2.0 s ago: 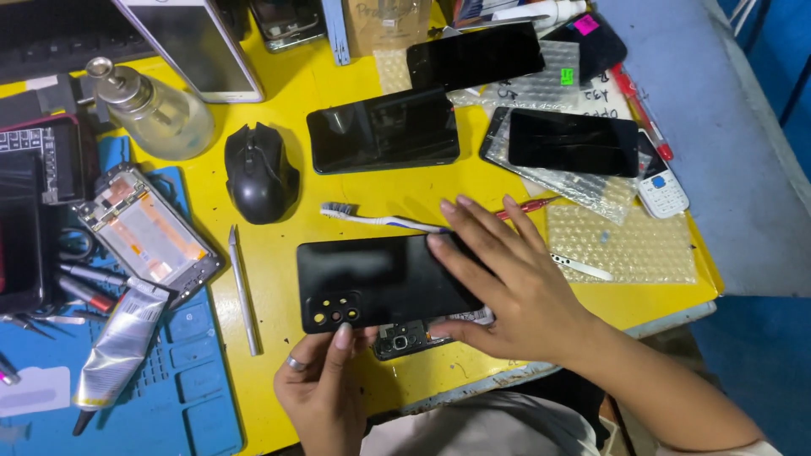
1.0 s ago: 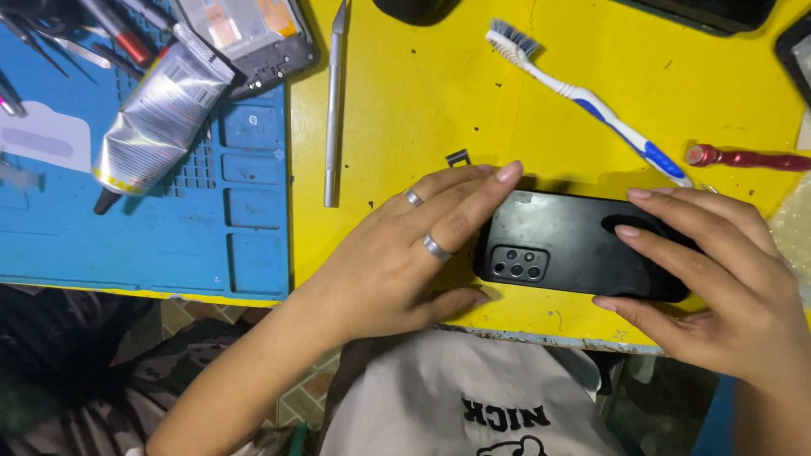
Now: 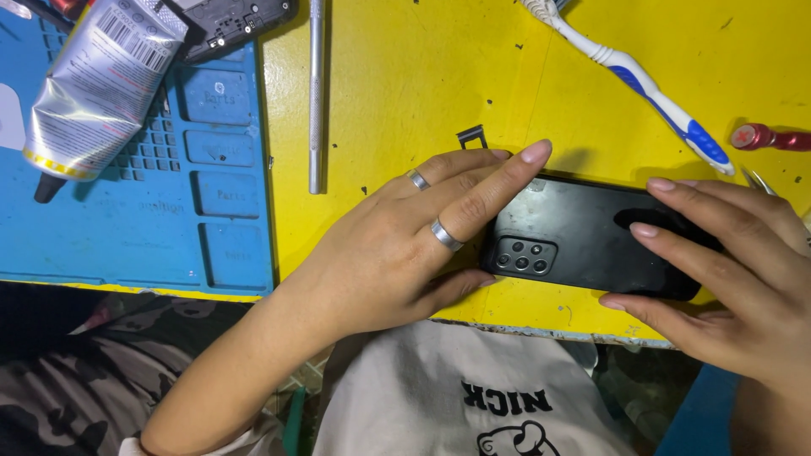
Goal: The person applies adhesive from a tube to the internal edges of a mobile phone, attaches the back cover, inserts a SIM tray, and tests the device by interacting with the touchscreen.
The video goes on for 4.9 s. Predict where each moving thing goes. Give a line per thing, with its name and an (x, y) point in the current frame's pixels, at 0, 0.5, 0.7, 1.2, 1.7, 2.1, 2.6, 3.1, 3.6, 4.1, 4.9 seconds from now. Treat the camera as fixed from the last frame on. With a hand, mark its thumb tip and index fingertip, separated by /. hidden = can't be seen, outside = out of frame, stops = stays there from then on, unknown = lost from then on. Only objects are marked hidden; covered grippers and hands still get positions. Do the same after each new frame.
black phone back cover: (593, 237) (594, 235) (593, 234) (596, 233) (600, 229) (599, 227) (632, 223) (643, 220) (635, 216) (631, 212) (626, 217)
black smartphone under repair: (593, 238) (594, 237) (593, 235) (596, 234) (599, 229) (598, 227) (640, 222) (647, 220) (637, 216) (632, 212) (629, 216)
left hand: (507, 270)/(525, 159) (506, 270)/(526, 200) (505, 271)/(524, 199) (504, 262)/(525, 196) (509, 263)/(526, 193) (510, 258)/(526, 190) (530, 266)/(548, 194) (545, 259)/(566, 191) (544, 250)/(558, 187) (536, 253)/(554, 177) (556, 255)/(568, 194)
right hand: (610, 296)/(642, 223) (611, 294)/(632, 235) (609, 296)/(630, 234) (607, 297)/(623, 233) (603, 292)/(617, 229) (620, 300)/(630, 222) outside (711, 284)/(708, 245) (658, 261)/(672, 236) (578, 255)/(576, 237) (627, 265)/(640, 221)

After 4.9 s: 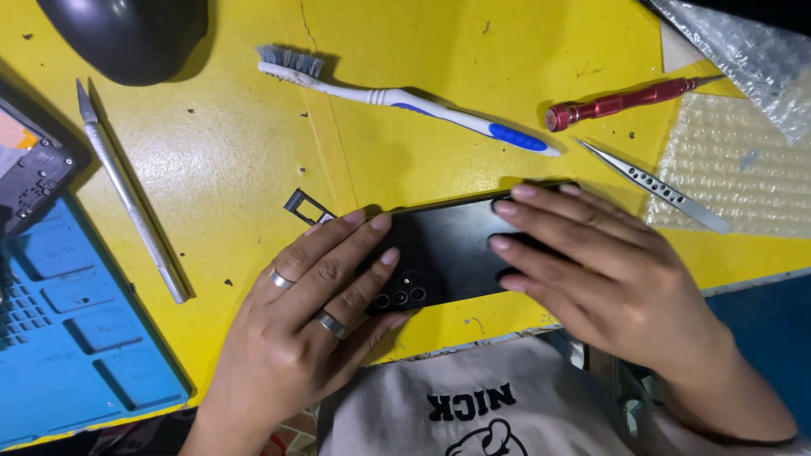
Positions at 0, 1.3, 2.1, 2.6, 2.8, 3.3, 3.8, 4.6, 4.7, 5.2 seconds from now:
black phone back cover: (471, 248) (440, 259) (441, 249) (403, 267) (393, 273) (425, 263) (434, 272) (444, 298) (443, 297) (431, 296)
black smartphone under repair: (471, 248) (440, 259) (441, 249) (403, 267) (393, 273) (425, 263) (434, 272) (444, 298) (443, 297) (431, 296)
left hand: (410, 311)/(393, 254) (349, 344)/(319, 268) (345, 341)/(322, 260) (296, 309)/(311, 270) (326, 335)/(320, 262) (348, 328)/(324, 265) (352, 336)/(332, 269) (377, 360)/(367, 276) (389, 355)/(386, 278) (380, 349)/(380, 272)
right hand: (502, 286)/(491, 244) (556, 282)/(528, 221) (558, 287)/(532, 230) (498, 300)/(490, 259) (408, 314)/(387, 271) (440, 313)/(418, 260) (522, 301)/(505, 249) (521, 323)/(504, 274) (515, 323)/(498, 266) (650, 203)/(684, 142)

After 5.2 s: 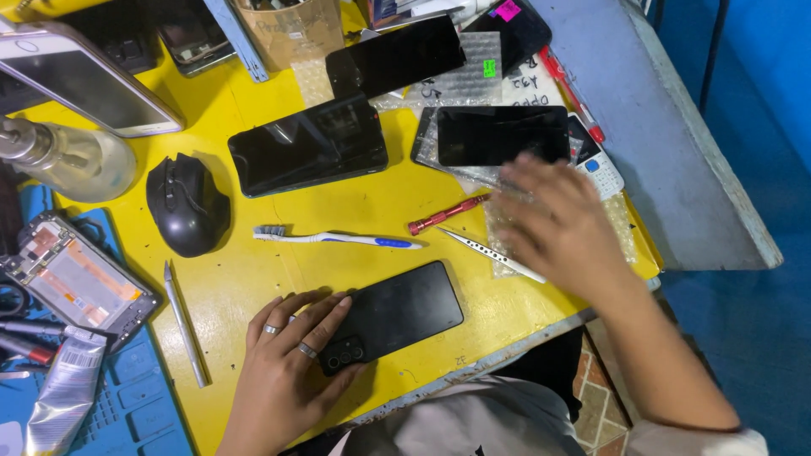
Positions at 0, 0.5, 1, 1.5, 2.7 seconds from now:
black phone back cover: (387, 317) (385, 310) (384, 307) (393, 301) (359, 320)
black smartphone under repair: (387, 317) (385, 310) (384, 307) (393, 301) (359, 320)
black phone screen on bubble wrap sleeve: (502, 136) (504, 116) (481, 129) (457, 161) (457, 161)
white keypad phone: (590, 158) (590, 158) (590, 158) (556, 142) (534, 174)
left hand: (362, 365)/(350, 300) (359, 361)/(349, 306) (359, 361)/(349, 306) (371, 346)/(355, 294) (346, 365)/(338, 324)
right hand: (495, 235)/(489, 200) (569, 131)/(534, 130) (516, 184)/(502, 165) (508, 192)/(532, 141) (510, 119)/(509, 102)

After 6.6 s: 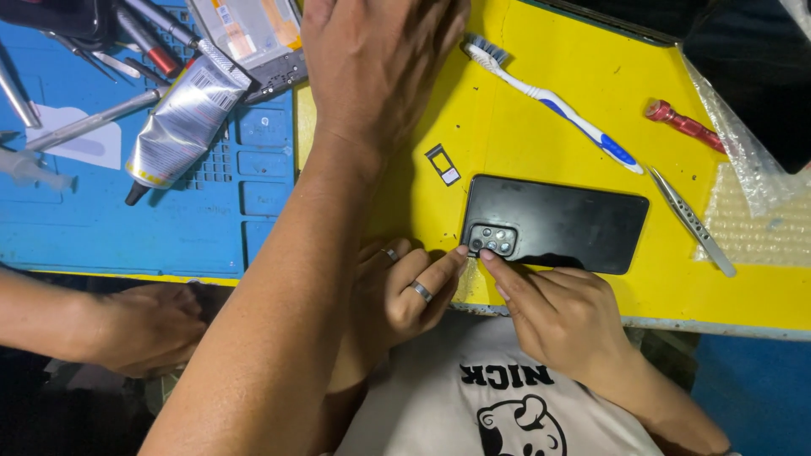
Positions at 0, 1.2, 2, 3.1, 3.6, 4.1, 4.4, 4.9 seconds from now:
black phone back cover: (555, 224) (554, 214) (556, 216) (553, 192) (553, 192) (523, 203) (509, 198) (510, 200)
black smartphone under repair: (555, 224) (554, 214) (556, 216) (553, 192) (553, 192) (523, 203) (509, 198) (510, 200)
SIM tray: (442, 165) (442, 165) (442, 165) (442, 165) (442, 165) (442, 165) (431, 168) (409, 174)
right hand: (506, 285)/(486, 253) (551, 295)/(541, 251) (597, 278)/(583, 248) (702, 188)/(697, 179) unknown

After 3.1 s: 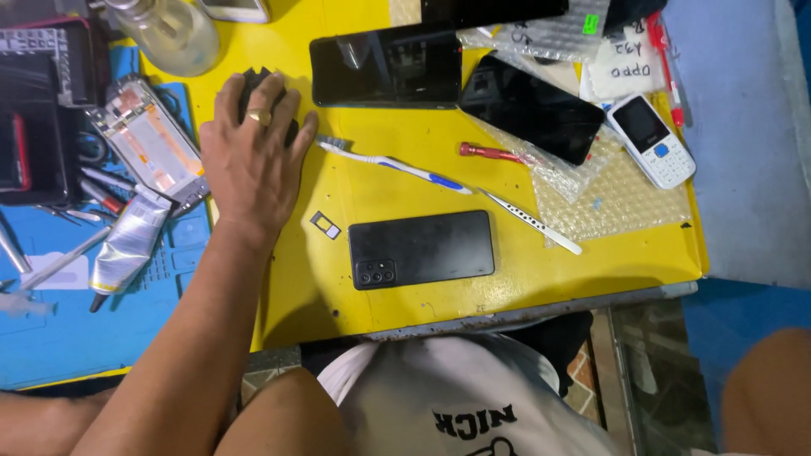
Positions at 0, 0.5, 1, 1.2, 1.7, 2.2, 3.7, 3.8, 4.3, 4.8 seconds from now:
black phone back cover: (422, 248) (422, 248) (413, 259) (419, 256) (419, 258) (414, 267) hidden hidden hidden hidden
black smartphone under repair: (422, 248) (422, 248) (413, 259) (419, 256) (419, 258) (414, 267) (414, 166) (407, 166) (403, 181) (411, 198)
SIM tray: (326, 225) (326, 225) (326, 225) (328, 236) (333, 258) (327, 257) (322, 247) (323, 252) (330, 249) (334, 214)
left hand: (310, 133)/(304, 95) (261, 126)/(273, 91) (277, 139)/(276, 96) (283, 132)/(278, 90) (280, 132)/(279, 90) (274, 128)/(275, 87) (263, 127)/(254, 83) (261, 128)/(251, 84) (227, 120)/(241, 100) (247, 126)/(249, 86)

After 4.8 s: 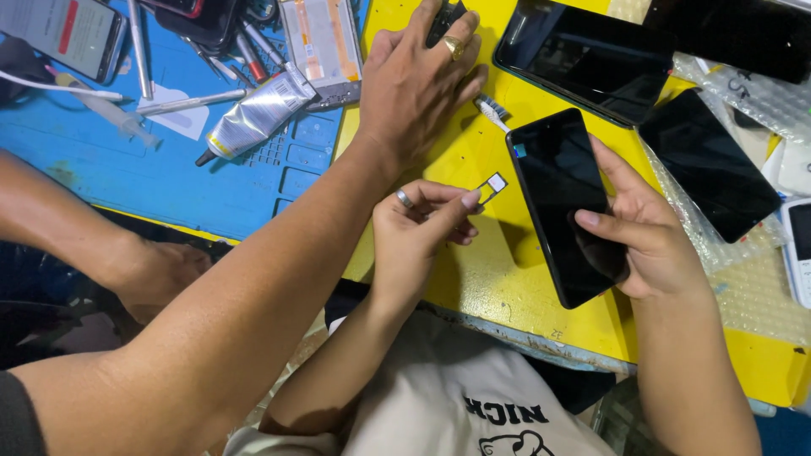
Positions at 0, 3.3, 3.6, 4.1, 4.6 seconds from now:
black smartphone under repair: (566, 206) (597, 248) (577, 243) (580, 233) (597, 226)
SIM tray: (490, 189) (523, 207) (511, 199) hidden hidden
left hand: (436, 61)/(462, 22) (416, 74)/(427, 80) (412, 68)/(419, 68) (421, 70)/(437, 52) (455, 90)/(473, 47)
right hand: (582, 220)/(583, 139) (616, 274)/(616, 189) (596, 270)/(602, 183) (596, 260)/(604, 172) (614, 253)/(635, 158)

